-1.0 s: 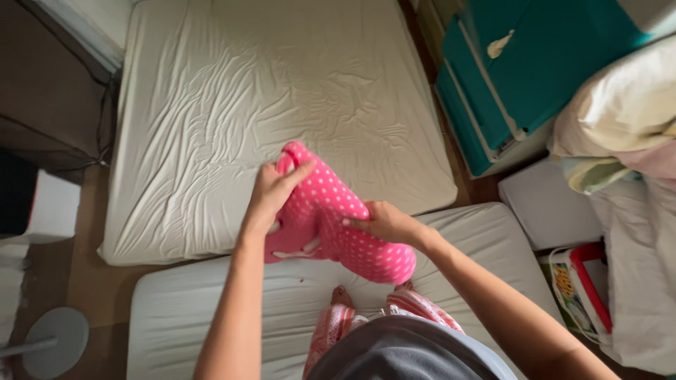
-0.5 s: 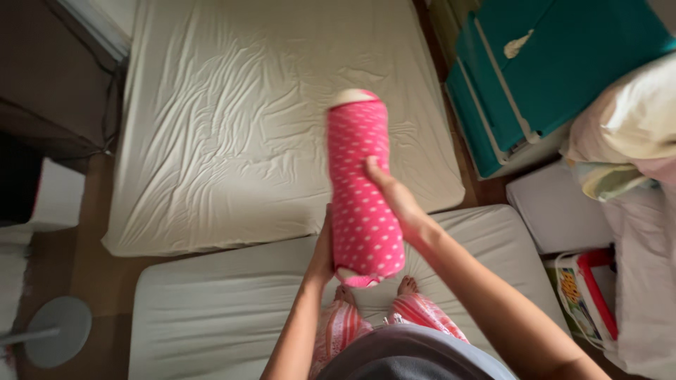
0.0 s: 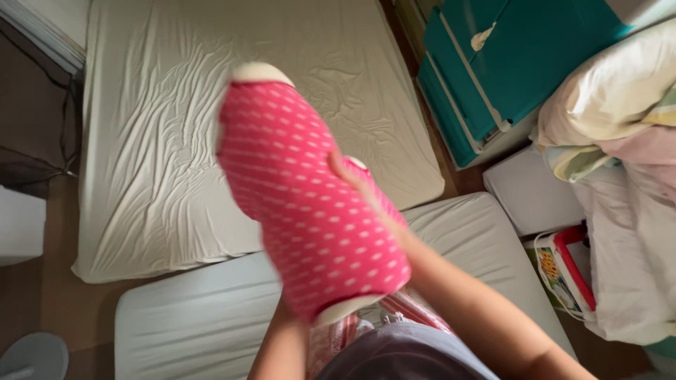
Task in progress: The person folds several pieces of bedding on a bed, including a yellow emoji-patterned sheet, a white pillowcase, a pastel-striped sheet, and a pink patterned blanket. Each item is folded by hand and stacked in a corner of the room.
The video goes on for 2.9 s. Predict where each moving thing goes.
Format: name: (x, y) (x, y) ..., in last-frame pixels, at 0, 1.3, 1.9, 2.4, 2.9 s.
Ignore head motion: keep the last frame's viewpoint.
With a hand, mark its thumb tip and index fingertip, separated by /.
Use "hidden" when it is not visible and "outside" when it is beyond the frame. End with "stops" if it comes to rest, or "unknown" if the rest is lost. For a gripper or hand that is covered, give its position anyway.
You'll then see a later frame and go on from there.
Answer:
pink polka-dot flower blanket: (312, 201) (423, 203) (531, 225) (622, 210) outside
left hand: (297, 217)/(329, 210) (338, 167)/(378, 175) (495, 158)/(520, 178) (599, 133)/(614, 159) (652, 60)/(649, 79)
right hand: (336, 157)/(297, 183) (449, 216)/(410, 205) (603, 241)/(559, 231) (655, 260)/(632, 239) outside

